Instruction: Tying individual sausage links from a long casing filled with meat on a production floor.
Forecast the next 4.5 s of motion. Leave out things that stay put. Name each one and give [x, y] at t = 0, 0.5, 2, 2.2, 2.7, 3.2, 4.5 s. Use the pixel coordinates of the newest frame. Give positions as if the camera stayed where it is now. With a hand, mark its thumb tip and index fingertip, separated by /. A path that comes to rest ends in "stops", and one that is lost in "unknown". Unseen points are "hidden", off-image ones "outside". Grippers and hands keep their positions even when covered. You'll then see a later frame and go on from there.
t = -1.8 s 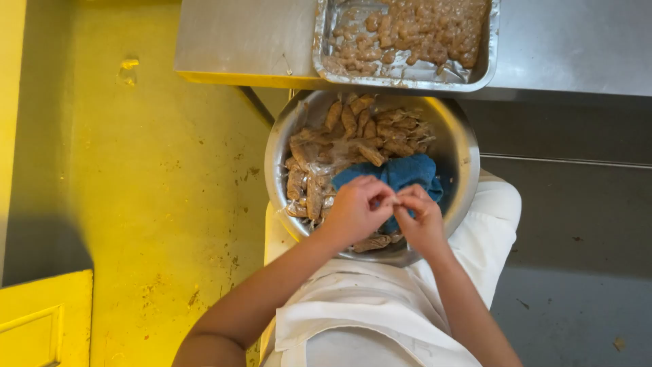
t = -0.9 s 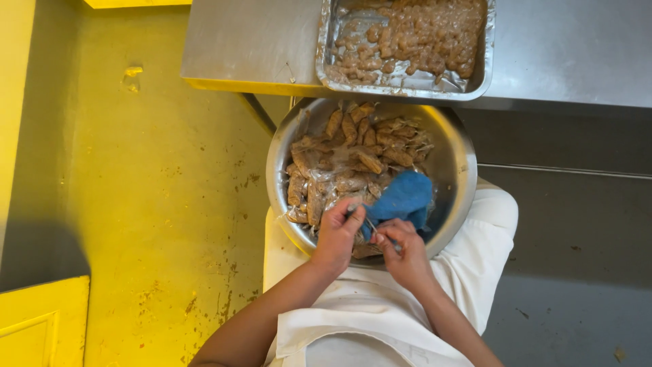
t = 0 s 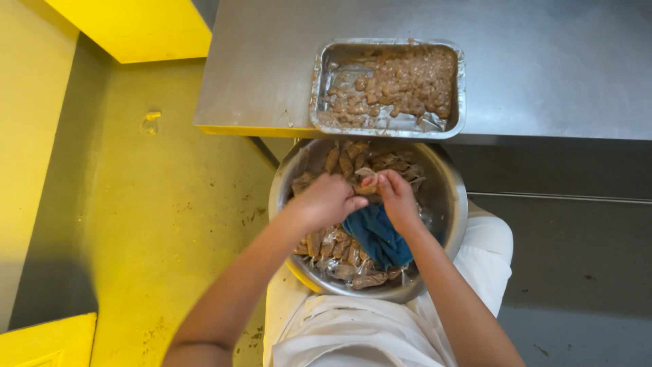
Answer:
sausage link in clear casing: [366, 187] [363, 235] [364, 193] [368, 201] [394, 231] [385, 226] [386, 248]
left hand: [376, 199]/[356, 200] [367, 170]/[376, 188] [362, 180]/[364, 175] [372, 187]/[369, 185] [307, 109]/[305, 96] [379, 220]/[384, 237] [382, 248]/[382, 245]
right hand: [380, 176]/[372, 175] [369, 220]/[364, 225] [383, 179]/[379, 174] [385, 184]/[383, 179] [399, 214]/[391, 220] [396, 208]/[392, 210] [390, 249]/[384, 239]

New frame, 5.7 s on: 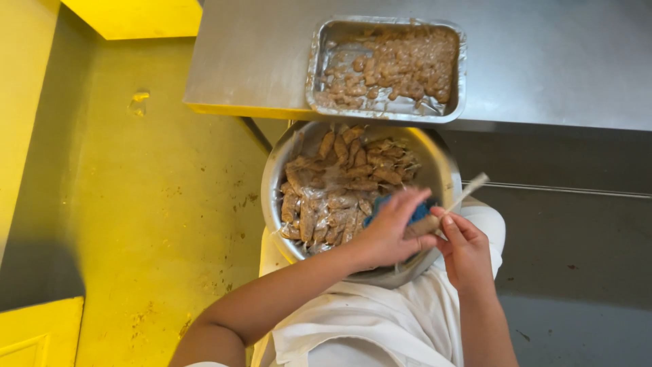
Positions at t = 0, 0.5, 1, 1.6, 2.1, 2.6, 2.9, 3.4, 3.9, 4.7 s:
blue cloth: [399, 211] [386, 219] stops
sausage link in clear casing: hidden hidden [366, 190] [370, 240] [377, 242] [372, 245] [368, 242] [362, 144] [359, 177] [376, 214]
left hand: [432, 236]/[426, 189] [454, 161]/[439, 163] [369, 173]/[366, 175] [360, 160]/[366, 174] [309, 128]/[317, 136] [314, 74]/[319, 62] [299, 112]/[301, 96] [286, 105]/[291, 102] [352, 159]/[357, 157] [377, 206]/[386, 207]
right hand: [443, 220]/[440, 214] [423, 230]/[417, 218] [392, 191]/[389, 178] [377, 215]/[374, 217] [382, 229]/[371, 234] [373, 234]/[364, 239] [368, 232]/[360, 237] [368, 128]/[362, 135] [379, 154]/[377, 148] [382, 199]/[380, 201]

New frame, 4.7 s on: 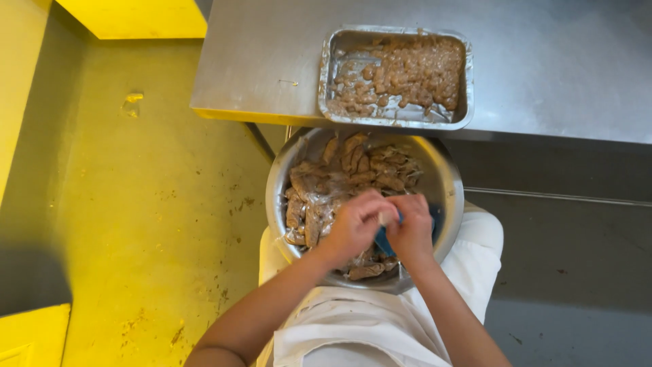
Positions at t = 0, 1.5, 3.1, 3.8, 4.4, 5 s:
sausage link in clear casing: [386, 218] [407, 244] hidden hidden hidden hidden
short piece of string: [289, 83] [289, 83] [289, 83] [289, 83] [331, 152] [381, 234]
left hand: [388, 210]/[397, 211] [409, 235]/[408, 232] [311, 167]/[313, 162] [387, 193]/[384, 196] [290, 120]/[287, 100] [379, 193]/[381, 199]
right hand: [391, 203]/[388, 204] [406, 240]/[403, 235] unknown

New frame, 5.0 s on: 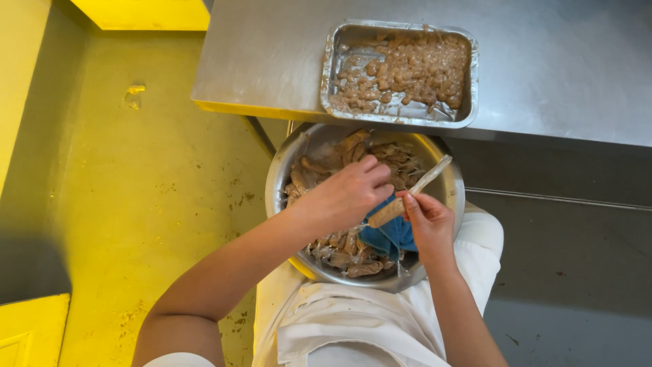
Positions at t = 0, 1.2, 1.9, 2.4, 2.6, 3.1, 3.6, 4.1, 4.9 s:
sausage link in clear casing: [387, 213] [391, 232] [433, 221] [401, 187] [397, 221] [384, 260] [391, 236] [386, 246] [389, 245]
left hand: [380, 190]/[382, 196] [387, 215]/[393, 199] [340, 151]/[342, 117] [397, 225]/[398, 231] [406, 222]/[405, 205] [387, 222]/[387, 233] [388, 231]/[388, 230] [383, 240]/[382, 235] [385, 243]/[384, 240]
right hand: [408, 196]/[404, 193] [391, 207]/[384, 210] [429, 217]/[425, 219] [424, 188]/[418, 188] [397, 209]/[393, 208] [400, 234]/[400, 241] [394, 231]/[391, 227] [392, 237]/[399, 227] [389, 243]/[398, 237]

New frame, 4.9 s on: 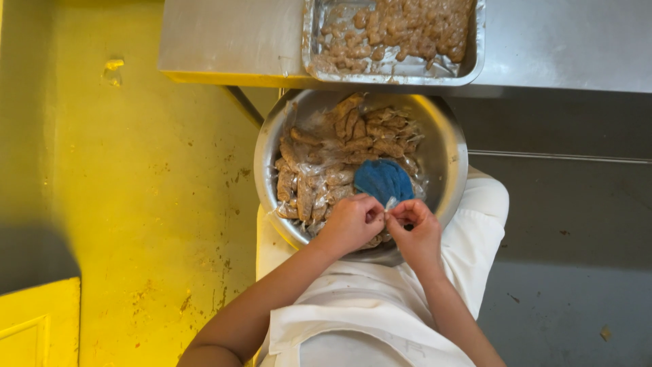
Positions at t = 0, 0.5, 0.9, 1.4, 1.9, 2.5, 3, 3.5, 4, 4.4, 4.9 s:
blue cloth: [383, 181] [383, 181] [383, 181] [383, 181] [383, 181] [383, 181] [383, 181] [383, 181] [391, 192] [405, 203] [398, 180]
sausage link in clear casing: [387, 219] [380, 214] [399, 218] [387, 232] [384, 202] [375, 204] [378, 218] [381, 215] [415, 220] [403, 220] [420, 208]
left hand: [382, 218]/[381, 215] [381, 214]/[385, 207] [399, 215]/[405, 215] [394, 206]/[399, 203] [379, 210]/[380, 195] [377, 194]/[381, 198] [376, 214]/[374, 215] [381, 217]/[378, 214] [380, 208]/[382, 200] [406, 203]/[405, 189] [416, 201]/[420, 159]
right hand: [387, 217]/[396, 211] [381, 220]/[391, 212] [390, 209]/[381, 208] [388, 202]/[387, 209] [387, 199]/[386, 198] [388, 205]/[387, 198] [383, 214]/[384, 204] [384, 216]/[382, 208] [421, 200]/[411, 199] [405, 208]/[399, 212] [437, 197]/[429, 195]

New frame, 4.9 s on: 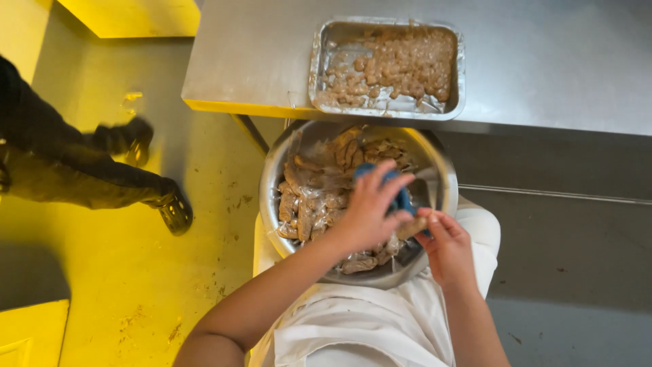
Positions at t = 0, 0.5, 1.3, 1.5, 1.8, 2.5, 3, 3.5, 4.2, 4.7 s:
sausage link in clear casing: hidden hidden [353, 225] [354, 226] [351, 239] [366, 240] [412, 223] [369, 214] [373, 242] [401, 238]
right hand: [427, 217]/[420, 215] [434, 224]/[433, 208] [355, 205]/[348, 203] [360, 201]/[351, 199] [355, 211]/[349, 218] [370, 225]/[369, 228] [415, 214]/[407, 221] [378, 198]/[376, 197] [376, 238]/[377, 229] [409, 230]/[404, 224]

